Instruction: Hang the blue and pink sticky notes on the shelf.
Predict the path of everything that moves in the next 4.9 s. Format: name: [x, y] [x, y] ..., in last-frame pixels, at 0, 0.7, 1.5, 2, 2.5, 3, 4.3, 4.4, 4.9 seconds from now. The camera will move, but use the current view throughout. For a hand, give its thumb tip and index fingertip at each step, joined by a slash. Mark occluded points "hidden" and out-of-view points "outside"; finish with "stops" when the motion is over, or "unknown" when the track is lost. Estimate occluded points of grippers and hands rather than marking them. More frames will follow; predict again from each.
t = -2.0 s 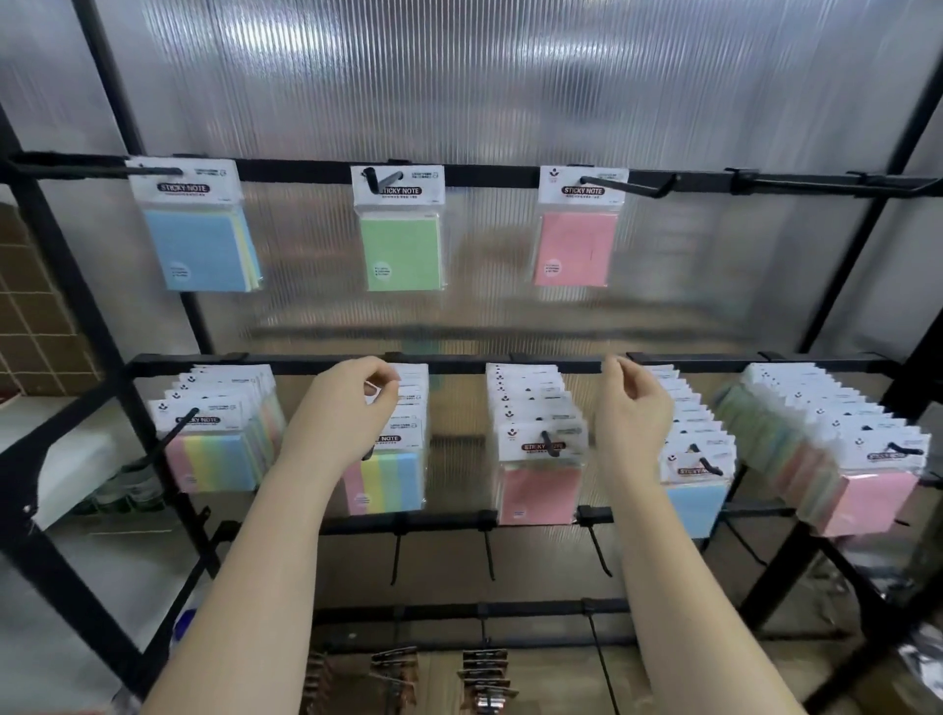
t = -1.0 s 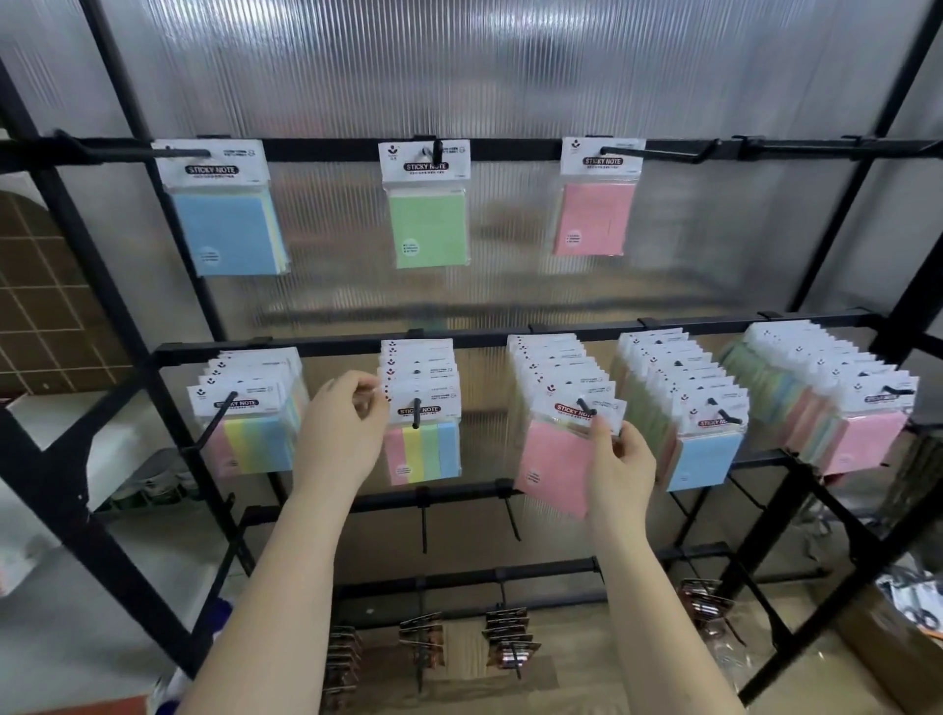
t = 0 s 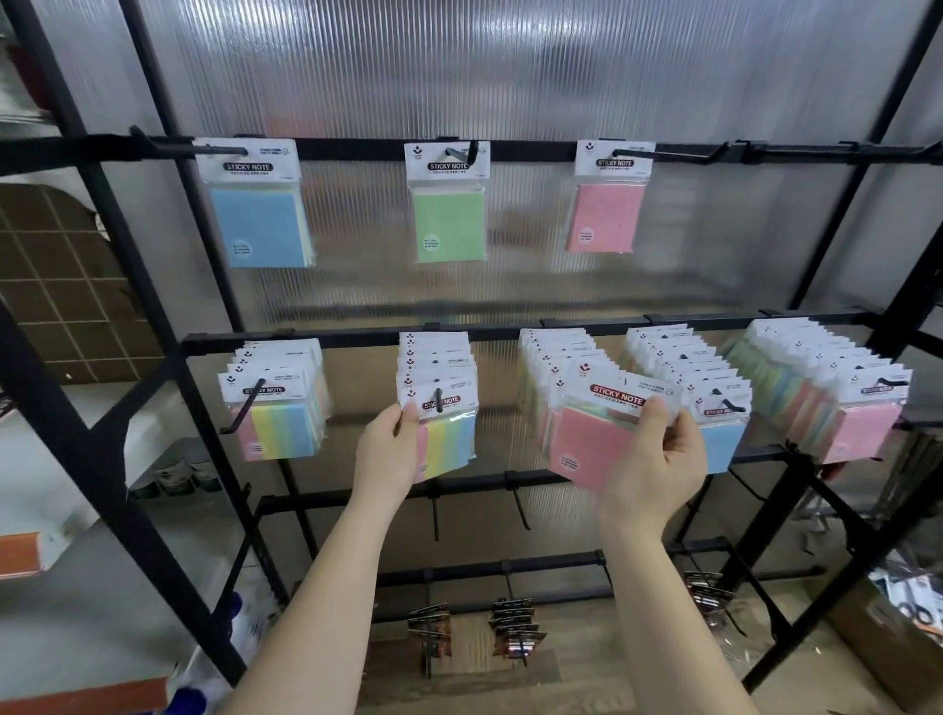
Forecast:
pink sticky note pack: [603, 433] [653, 377] [721, 207] [717, 211] [701, 219] [617, 208] [605, 202] stops
multicolored sticky note pack: [443, 431] [444, 412] [564, 357] [582, 334] [575, 327] [573, 324] [739, 326] [769, 320] outside
left hand: [410, 399]/[428, 417] [406, 351]/[409, 394] [523, 303]/[536, 347] [541, 280]/[553, 324] [538, 272]/[550, 313] [534, 269]/[549, 310] [696, 273]/[692, 321] [734, 268]/[723, 317] outside/[864, 201]
right hand: [664, 395]/[636, 421] [711, 334]/[688, 372] [761, 133]/[755, 171] [753, 138]/[757, 179] [736, 151]/[737, 192] [624, 160]/[632, 169] [865, 311]/[839, 327] [873, 324]/[845, 344] [918, 358]/[894, 355]

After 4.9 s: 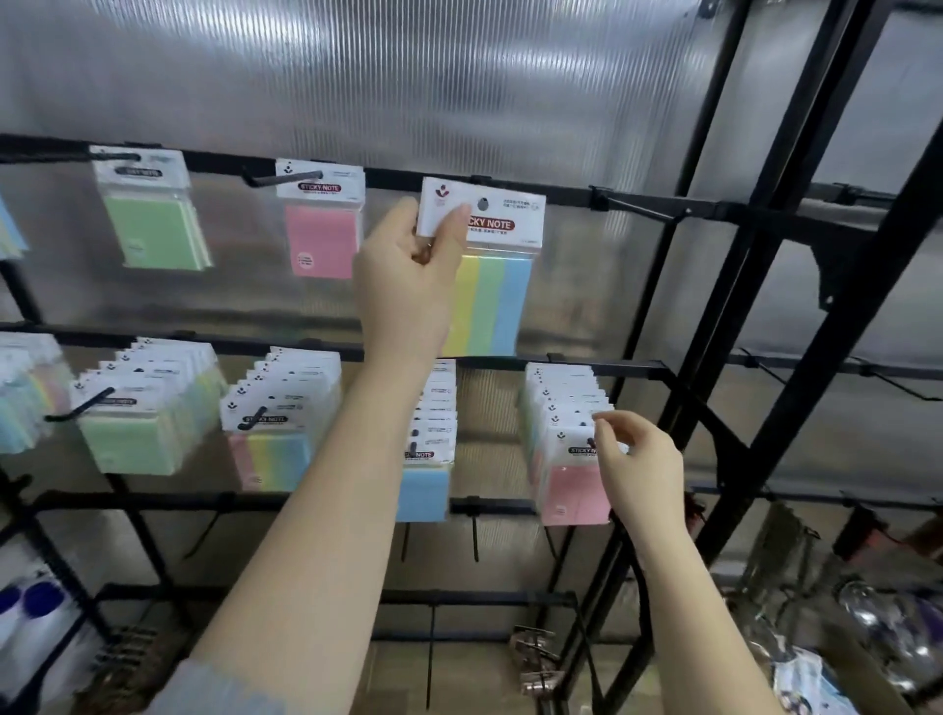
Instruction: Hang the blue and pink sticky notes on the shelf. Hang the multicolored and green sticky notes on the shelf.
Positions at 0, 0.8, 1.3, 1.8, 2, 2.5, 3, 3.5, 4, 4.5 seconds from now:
multicolored sticky note pack: [480, 273] [500, 260] [488, 236] [486, 234] stops
pink sticky note strips pack: [576, 479] [576, 479] [576, 479] [576, 479] [576, 479] [568, 483] [576, 500] [561, 492] [558, 488] [575, 476]
left hand: [460, 197]/[439, 242] [479, 195]/[473, 227] [478, 188]/[466, 213] [477, 196]/[454, 222] [462, 223]/[444, 244] [418, 313]/[408, 327] [375, 379]/[378, 388] [383, 449]/[374, 449] [389, 461]/[406, 467] [383, 436]/[387, 473]
right hand: [604, 420]/[588, 415] [599, 426]/[583, 421] [603, 418]/[595, 404] [612, 425]/[614, 404] [616, 428]/[632, 406] [593, 475]/[618, 471] [607, 465]/[585, 483] [608, 451]/[581, 477] [608, 445]/[582, 471] [630, 426]/[601, 443]

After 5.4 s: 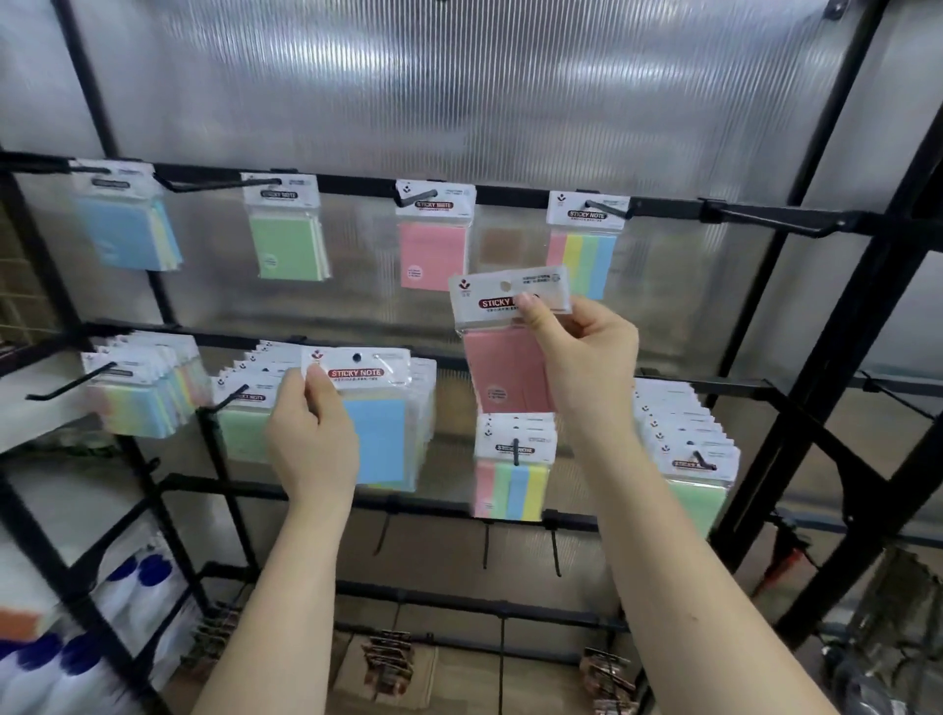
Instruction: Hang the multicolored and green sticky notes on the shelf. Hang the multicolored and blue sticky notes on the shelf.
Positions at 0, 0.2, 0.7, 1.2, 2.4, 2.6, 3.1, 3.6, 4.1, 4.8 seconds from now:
pink sticky note strips pack: [511, 342] [434, 308] [376, 251] [412, 257] [436, 238] stops
blue sticky note pack: [368, 417] [322, 392] [278, 366] [283, 358] [133, 333] [55, 311] outside outside [86, 218] [110, 217]
left hand: [311, 367]/[322, 414] [273, 339]/[278, 384] [236, 315]/[243, 357] [250, 307]/[239, 348] [100, 284]/[98, 323] [28, 263]/[24, 303] outside outside [70, 175]/[56, 196] [101, 221]/[86, 222]
right hand: [514, 291]/[515, 300] [441, 254]/[439, 265] [399, 188]/[388, 238] [424, 202]/[418, 228] [352, 298]/[329, 309] [282, 344]/[274, 366] [261, 365]/[277, 362] [268, 370]/[288, 363] [272, 375]/[306, 368] [263, 395]/[272, 407]

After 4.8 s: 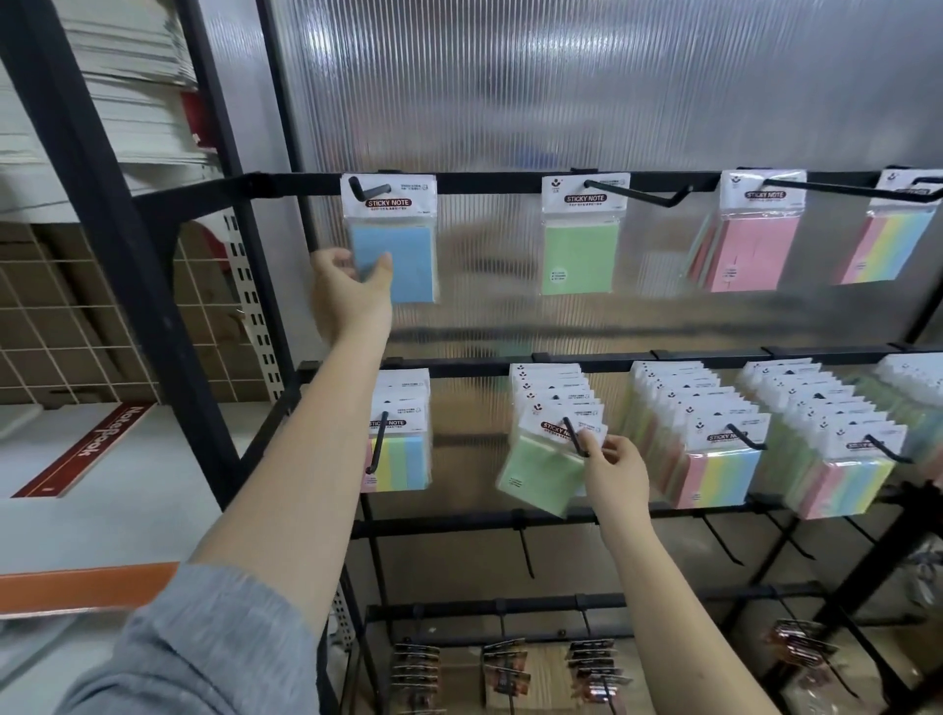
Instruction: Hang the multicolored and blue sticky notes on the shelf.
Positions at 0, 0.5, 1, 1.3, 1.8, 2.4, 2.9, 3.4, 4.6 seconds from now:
green sticky note pack: [550, 460] [569, 499] [564, 496] [564, 506] [574, 518] [612, 447] [671, 300] [655, 275] [582, 237]
multicolored sticky note pack: [396, 448] [396, 448] [397, 450] [409, 445] [384, 499] [400, 493] [487, 448] [498, 441] [489, 407]
left hand: [380, 249]/[344, 251] [341, 373]/[343, 368] [359, 442]/[348, 434] [387, 445]/[384, 442] [339, 447]/[355, 482] [364, 460]/[370, 484] [447, 407]/[453, 447] [459, 399]/[468, 441] [445, 356]/[455, 401]
right hand: [583, 428]/[586, 439] [619, 448]/[597, 496] [635, 450]/[608, 500] [643, 467]/[616, 517] [668, 474]/[626, 515] [702, 380]/[675, 448] [729, 216]/[759, 302] [691, 188]/[720, 259] [670, 287]/[656, 312]

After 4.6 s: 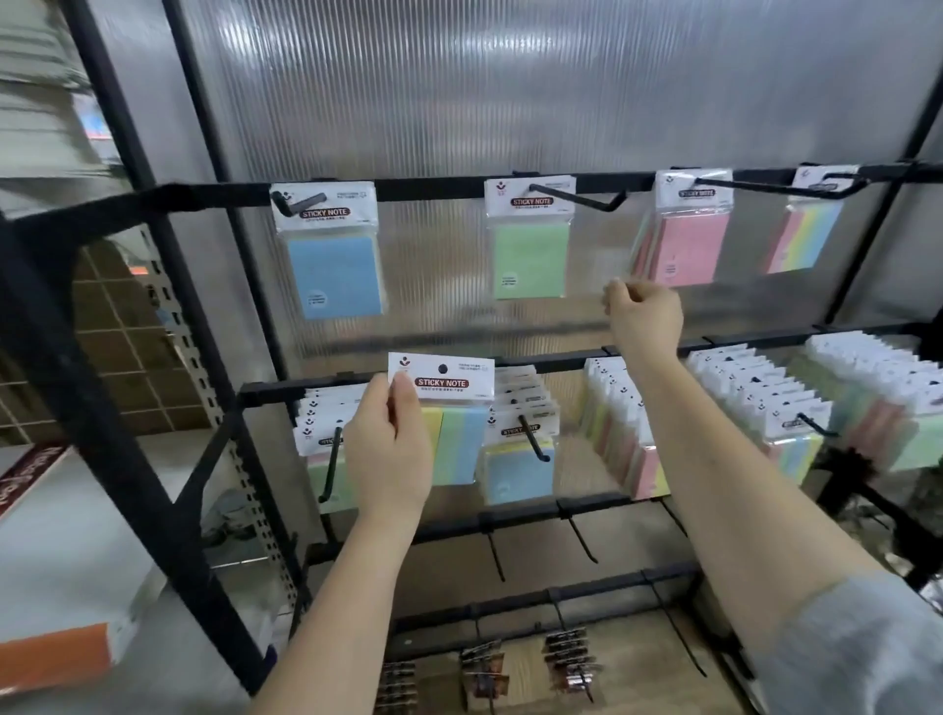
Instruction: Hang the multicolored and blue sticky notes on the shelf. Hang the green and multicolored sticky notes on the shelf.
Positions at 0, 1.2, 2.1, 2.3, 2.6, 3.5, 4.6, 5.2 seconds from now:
multicolored sticky note pack: [448, 422] [941, 387] outside outside outside [828, 223] stops
green sticky note pack: [922, 433] [922, 433] [922, 433] [922, 433] [922, 433] [932, 433] outside outside
left hand: [398, 372]/[412, 418] [911, 331]/[878, 377] outside outside outside [821, 197]/[770, 206] [804, 290]/[776, 309] [768, 432]/[765, 432]
right hand: [618, 287]/[607, 311] outside/[929, 390] outside outside outside outside outside outside

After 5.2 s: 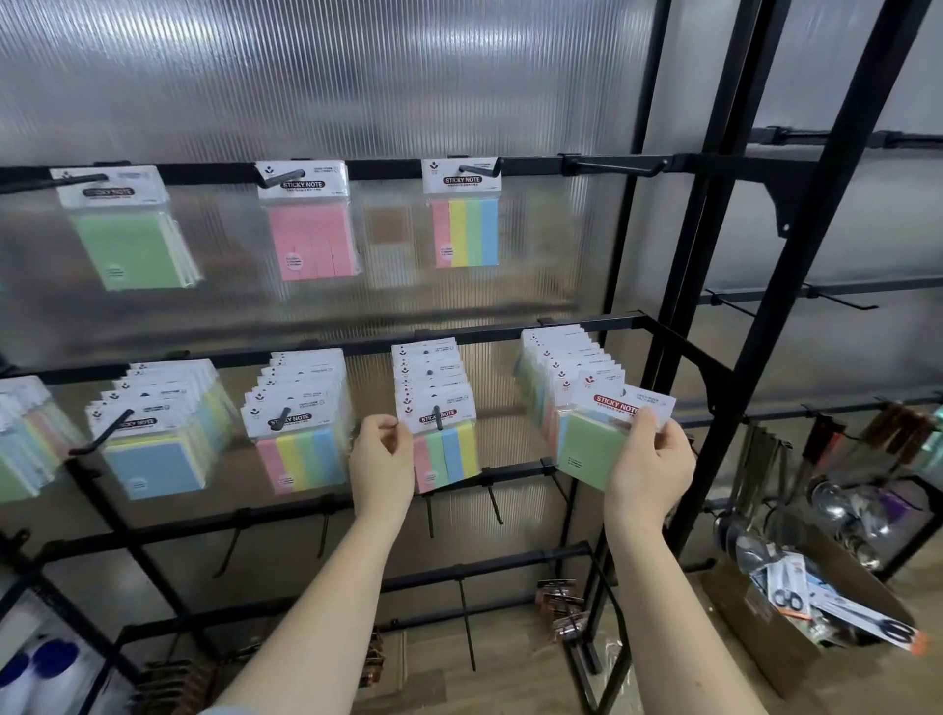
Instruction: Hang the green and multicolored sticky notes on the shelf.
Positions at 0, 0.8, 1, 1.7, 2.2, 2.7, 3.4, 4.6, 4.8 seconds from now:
green sticky note pack: [604, 438] [594, 435] [592, 440] [492, 411] [308, 411] [10, 342] outside [70, 240] [85, 237]
multicolored sticky note pack with yellow edge: [443, 442] [448, 454] [446, 466] [299, 460] [111, 466] outside outside outside outside
left hand: [399, 422]/[400, 422] [418, 426]/[439, 437] [416, 425]/[435, 451] [230, 417]/[261, 440] [12, 428]/[58, 442] outside outside outside outside
right hand: [658, 410]/[628, 423] [645, 405]/[618, 419] [644, 406]/[619, 422] [534, 354]/[541, 400] [347, 343]/[354, 396] [52, 266]/[82, 340] outside [90, 185]/[104, 215] [106, 186]/[129, 209]

